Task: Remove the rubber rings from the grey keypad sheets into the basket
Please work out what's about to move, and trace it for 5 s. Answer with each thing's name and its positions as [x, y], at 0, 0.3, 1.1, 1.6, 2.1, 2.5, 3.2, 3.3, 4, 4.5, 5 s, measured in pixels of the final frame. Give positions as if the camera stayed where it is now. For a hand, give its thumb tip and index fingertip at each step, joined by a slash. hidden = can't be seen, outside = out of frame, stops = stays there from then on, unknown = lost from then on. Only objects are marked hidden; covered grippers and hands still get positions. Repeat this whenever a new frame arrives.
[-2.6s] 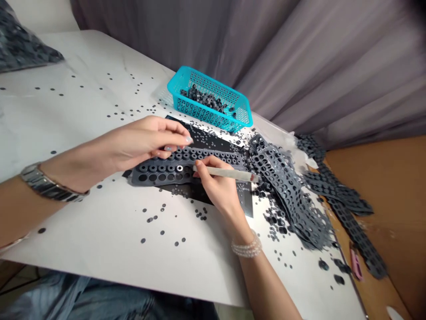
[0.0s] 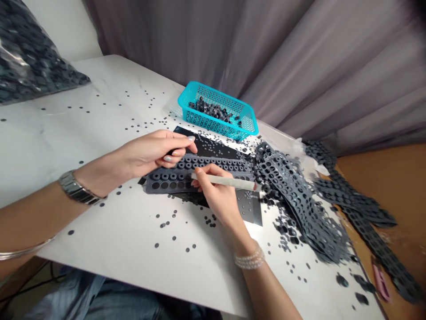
white pen-shaped tool: [226, 181] [222, 182] [229, 181] [225, 179] [217, 165] [213, 169] [228, 168] [226, 168] [208, 168] [203, 168] [217, 168]
grey perforated keypad sheet: [196, 173] [194, 173] [197, 174] [200, 167] stops
handful of black rubber rings: [170, 154] [168, 154] [161, 156] [161, 161] hidden hidden [158, 159] [159, 158] [159, 157] [142, 140] [154, 155]
left hand: [194, 144]/[193, 152] [183, 169]/[186, 169] [177, 150]/[174, 150] [176, 152]/[183, 145] [179, 151]/[179, 154] [178, 166]/[182, 164] [177, 152]/[179, 146] [176, 151]/[181, 144] [172, 159]/[177, 157] [169, 149]/[169, 149] [170, 149]/[169, 147]
right hand: [196, 167]/[197, 180] [193, 170]/[194, 183] [199, 163]/[198, 176] [200, 161]/[200, 172] [190, 158]/[191, 169] [187, 160]/[188, 172] [201, 153]/[200, 165] [199, 153]/[198, 165] [181, 158]/[182, 170] [179, 158]/[179, 169] [190, 152]/[190, 165]

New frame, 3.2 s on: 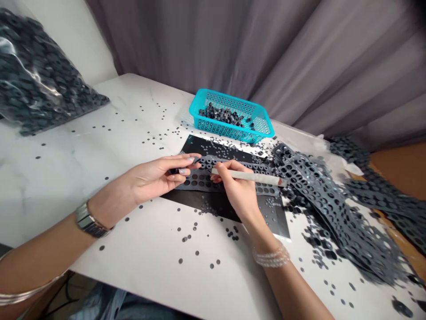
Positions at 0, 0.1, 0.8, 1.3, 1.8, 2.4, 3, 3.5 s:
white pen-shaped tool: [248, 176] [246, 176] [225, 176] [220, 177] [236, 177] [222, 172] [213, 176] [214, 174]
handful of black rubber rings: [176, 171] [176, 170] [175, 168] [159, 153] [171, 167] [163, 163] hidden hidden
left hand: [193, 162]/[195, 157] [192, 162]/[197, 154] [188, 170]/[193, 166] [185, 160]/[185, 160] [186, 160]/[185, 158] [179, 152]/[180, 156] [180, 175]/[182, 178] [177, 160]/[177, 158]
right hand: [217, 161]/[217, 174] [215, 162]/[215, 174] [197, 168]/[199, 180] [195, 168]/[196, 179] [206, 162]/[207, 175] [193, 164]/[196, 176] [189, 168]/[190, 179] [188, 166]/[190, 177]

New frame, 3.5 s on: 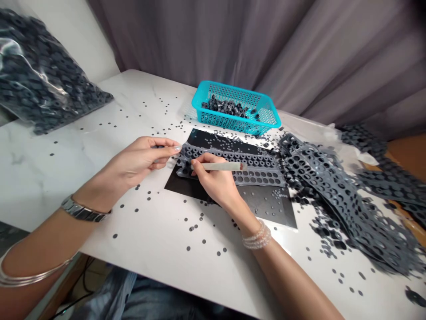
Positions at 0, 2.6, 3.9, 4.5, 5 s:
white pen-shaped tool: [218, 166] [300, 178] [327, 177] [319, 177] [301, 177]
grey perforated keypad sheet: [228, 166] [204, 172] stops
left hand: [181, 153]/[181, 151] [246, 173]/[251, 173] [248, 164]/[251, 158] [249, 169]/[254, 166] [260, 171]/[260, 166]
right hand: [193, 159]/[195, 170] [271, 171]/[270, 182] [290, 163]/[287, 175] [285, 164]/[282, 174] [272, 167]/[270, 178]

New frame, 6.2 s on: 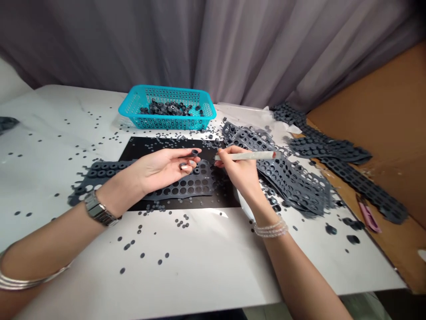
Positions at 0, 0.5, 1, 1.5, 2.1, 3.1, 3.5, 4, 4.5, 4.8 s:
white pen-shaped tool: [246, 156] [232, 160] [229, 162] [237, 158] [237, 159] [232, 160] [251, 154] [249, 157] [236, 157] [231, 160]
grey perforated keypad sheet: [143, 182] [144, 180] [144, 181] [151, 183] [151, 183] [154, 181] [158, 180] stops
handful of black rubber rings: [192, 156] [189, 157] [186, 159] [182, 161] [180, 162] [177, 146] [180, 158] [174, 148] hidden hidden
left hand: [192, 154]/[198, 149] [191, 163]/[200, 160] [198, 173]/[199, 174] [197, 154]/[197, 152] [194, 147]/[185, 152] [200, 151]/[198, 153] [188, 153]/[192, 148] [180, 129]/[183, 123] [176, 66]/[174, 74] [202, 159]/[203, 161]
right hand: [219, 148]/[219, 159] [207, 162]/[208, 172] [205, 163]/[207, 174] [211, 156]/[212, 166] [211, 155]/[212, 165] [208, 156]/[209, 166] [222, 145]/[223, 155] [220, 145]/[220, 157] [215, 152]/[215, 164] [208, 158]/[210, 168]

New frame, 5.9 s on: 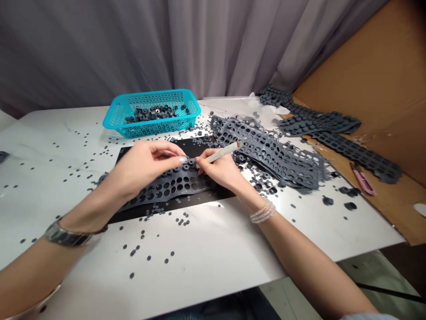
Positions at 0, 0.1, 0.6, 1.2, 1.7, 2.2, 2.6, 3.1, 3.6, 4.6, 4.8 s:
white pen-shaped tool: [219, 154] [222, 153] [232, 147] [220, 154] [224, 153] [231, 149] [221, 155] [216, 159] [229, 149] [216, 156] [212, 155]
handful of black rubber rings: hidden [182, 154] [185, 156] [185, 152] [185, 148] [177, 155] [174, 157] [170, 159] [166, 161] hidden hidden
left hand: [187, 162]/[186, 161] [180, 156]/[182, 151] [178, 160]/[181, 152] [193, 162]/[194, 160] [187, 152]/[186, 152] [175, 151]/[180, 146] [184, 164]/[185, 163] [189, 174]/[190, 178] [177, 154]/[183, 146] [190, 163]/[190, 161] [189, 165]/[190, 168]
right hand: [197, 158]/[200, 168] [198, 155]/[202, 165] [205, 146]/[208, 155] [198, 155]/[201, 164] [201, 150]/[203, 160] [203, 146]/[206, 155] [194, 158]/[199, 169] [193, 161]/[198, 171] [200, 148]/[204, 158] [193, 155]/[197, 166] [192, 156]/[196, 165]

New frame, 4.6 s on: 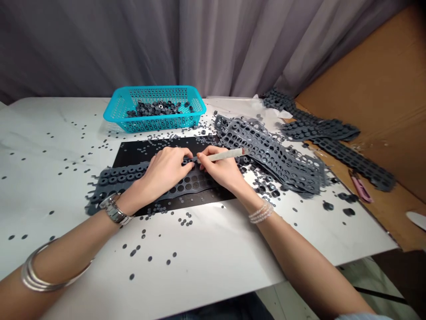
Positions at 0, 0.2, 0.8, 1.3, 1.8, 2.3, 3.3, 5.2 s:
white pen-shaped tool: [222, 156] [217, 155] [238, 149] [228, 155] [221, 158] [222, 158] [220, 155] [236, 151]
grey perforated keypad sheet: [153, 182] [152, 183] [159, 182] [159, 182] [156, 182] [155, 181] [157, 182] [165, 179]
handful of black rubber rings: hidden hidden [172, 157] [171, 157] [167, 155] [161, 152] [170, 158] hidden
left hand: [194, 162]/[194, 159] [193, 164]/[193, 167] [176, 151]/[176, 145] [178, 148]/[185, 142] [187, 169]/[191, 165] [181, 149]/[182, 147] [180, 150]/[186, 143] [137, 61]/[139, 68]
right hand: [198, 154]/[201, 165] [197, 155]/[200, 164] [209, 142]/[212, 153] [199, 151]/[203, 163] [194, 160]/[199, 171] [196, 155]/[200, 167] [195, 152]/[199, 163] [209, 142]/[212, 158]

